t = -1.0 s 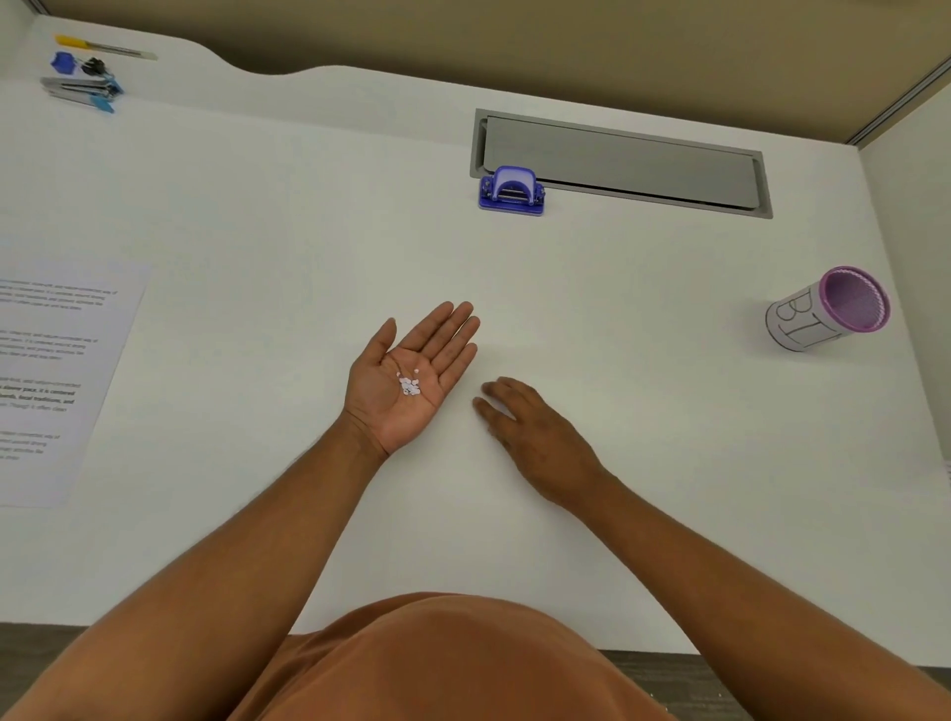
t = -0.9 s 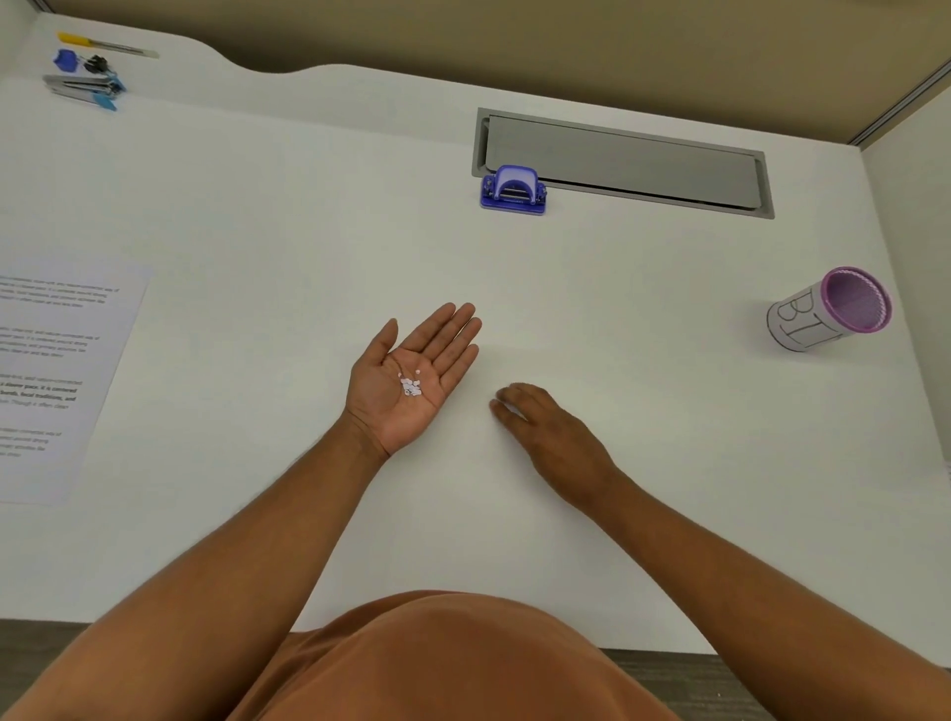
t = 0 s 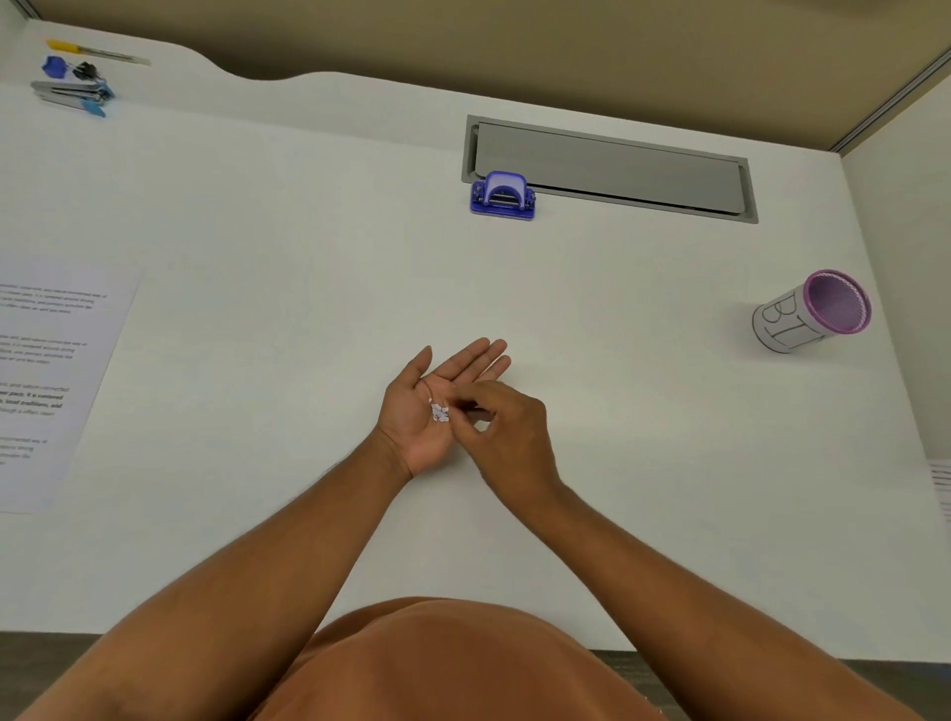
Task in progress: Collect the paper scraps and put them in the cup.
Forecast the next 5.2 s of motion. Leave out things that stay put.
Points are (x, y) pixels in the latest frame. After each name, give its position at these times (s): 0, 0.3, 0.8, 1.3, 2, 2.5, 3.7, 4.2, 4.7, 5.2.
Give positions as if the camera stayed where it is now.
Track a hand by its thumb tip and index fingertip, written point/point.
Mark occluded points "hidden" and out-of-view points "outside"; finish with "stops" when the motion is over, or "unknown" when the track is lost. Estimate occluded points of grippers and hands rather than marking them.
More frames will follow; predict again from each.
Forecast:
pile of small white paper scraps: (440, 412) (444, 417) (407, 387) (393, 388) (420, 403) (454, 415) (399, 392) (423, 408) (441, 406) (414, 387)
left hand: (440, 351)/(492, 351) (455, 355)/(506, 356) (412, 327)/(461, 321) (397, 328)/(446, 320) (427, 343)/(474, 339) (462, 355)/(512, 355) (401, 333)/(450, 324) (426, 347)/(476, 343) (449, 345)/(501, 347) (422, 328)/(472, 327)
right hand: (456, 408)/(449, 392) (463, 396)/(467, 377) (541, 383)/(538, 371) (510, 418)/(504, 401) (513, 403)/(507, 413) (509, 381)/(498, 327) (505, 410)/(501, 408) (514, 411)/(502, 417) (478, 386)/(466, 376) (551, 407)/(551, 387)

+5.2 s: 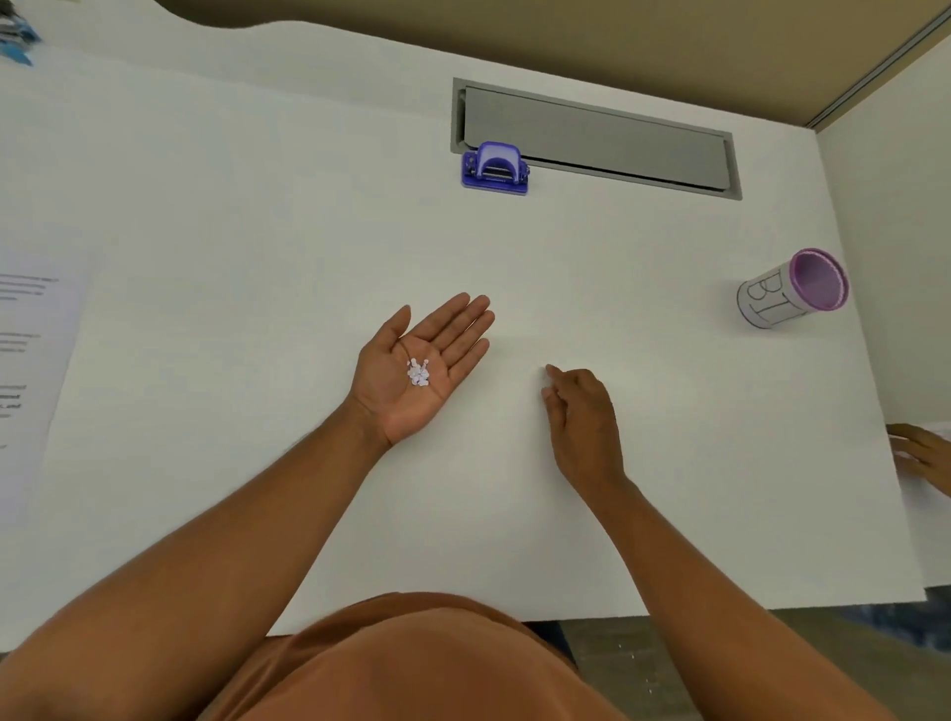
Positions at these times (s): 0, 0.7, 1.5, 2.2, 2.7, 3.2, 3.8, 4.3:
pile of small white paper scraps: (418, 373) (432, 416) (483, 402) (531, 378) (697, 316) (814, 252) (848, 256) (842, 293)
left hand: (423, 312)/(476, 309) (425, 359)/(466, 335) (477, 348)/(523, 333) (525, 320)/(578, 308) (693, 256)/(744, 250) (820, 194)/(834, 201) (890, 202)/(854, 191) (851, 188)/(840, 182)
right hand: (554, 389)/(552, 368) (545, 377)/(548, 386) (520, 382)/(517, 403) (595, 353)/(575, 359) (835, 291)/(812, 287) (905, 243)/(872, 237) (884, 270)/(863, 247) (860, 287)/(843, 254)

